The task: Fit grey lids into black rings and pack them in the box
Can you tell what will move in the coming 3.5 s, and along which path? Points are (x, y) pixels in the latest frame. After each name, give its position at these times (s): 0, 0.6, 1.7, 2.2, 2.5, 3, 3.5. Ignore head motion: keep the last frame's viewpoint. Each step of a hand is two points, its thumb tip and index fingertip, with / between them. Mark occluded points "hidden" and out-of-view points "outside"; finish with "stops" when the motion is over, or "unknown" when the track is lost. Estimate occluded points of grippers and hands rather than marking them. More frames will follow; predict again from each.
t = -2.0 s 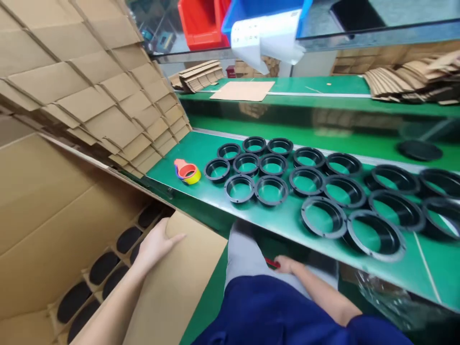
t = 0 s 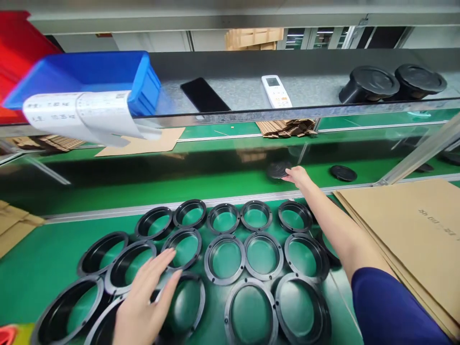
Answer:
grey round vent lid: (279, 170) (224, 288) outside outside outside (266, 337) (245, 326)
left hand: (176, 275)/(177, 252) (177, 299)/(216, 279) (172, 343)/(215, 331) (170, 343)/(219, 323) (177, 338)/(224, 320) outside outside
right hand: (280, 164)/(289, 170) outside/(248, 335) outside/(217, 344) outside outside outside/(248, 331) outside/(226, 319)

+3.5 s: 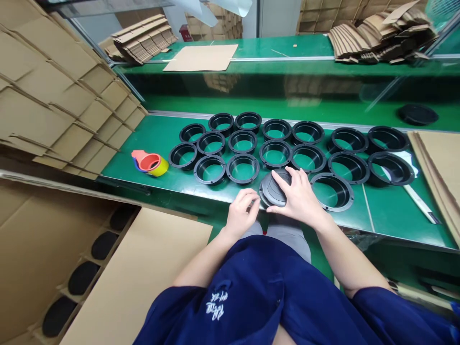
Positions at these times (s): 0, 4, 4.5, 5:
grey round vent lid: (418, 115) (418, 115) (384, 108) (342, 91)
right hand: (264, 211)/(273, 172) (319, 93)/(316, 103) (414, 74)/(411, 78) (361, 92)/(369, 100)

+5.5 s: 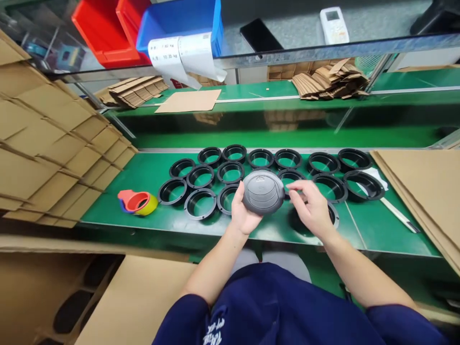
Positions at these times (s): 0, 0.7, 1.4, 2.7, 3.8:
grey round vent lid: (263, 192) (291, 211) (312, 216) (323, 207) (298, 218)
left hand: (243, 181)/(264, 179) (264, 189)/(287, 193) (286, 196)/(312, 204) (289, 194)/(303, 197) (266, 210)/(264, 207)
right hand: (286, 195)/(280, 194) (313, 202)/(294, 198) (302, 243)/(307, 199) (311, 228)/(322, 192) (286, 234)/(294, 202)

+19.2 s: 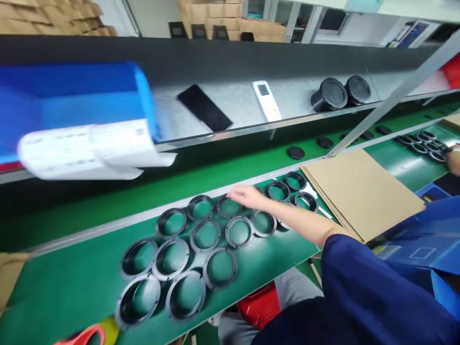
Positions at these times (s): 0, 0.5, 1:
grey round vent lid: (295, 152) (297, 151) (301, 165)
right hand: (233, 199)/(232, 201) (298, 148)/(298, 151) (291, 166)/(298, 170)

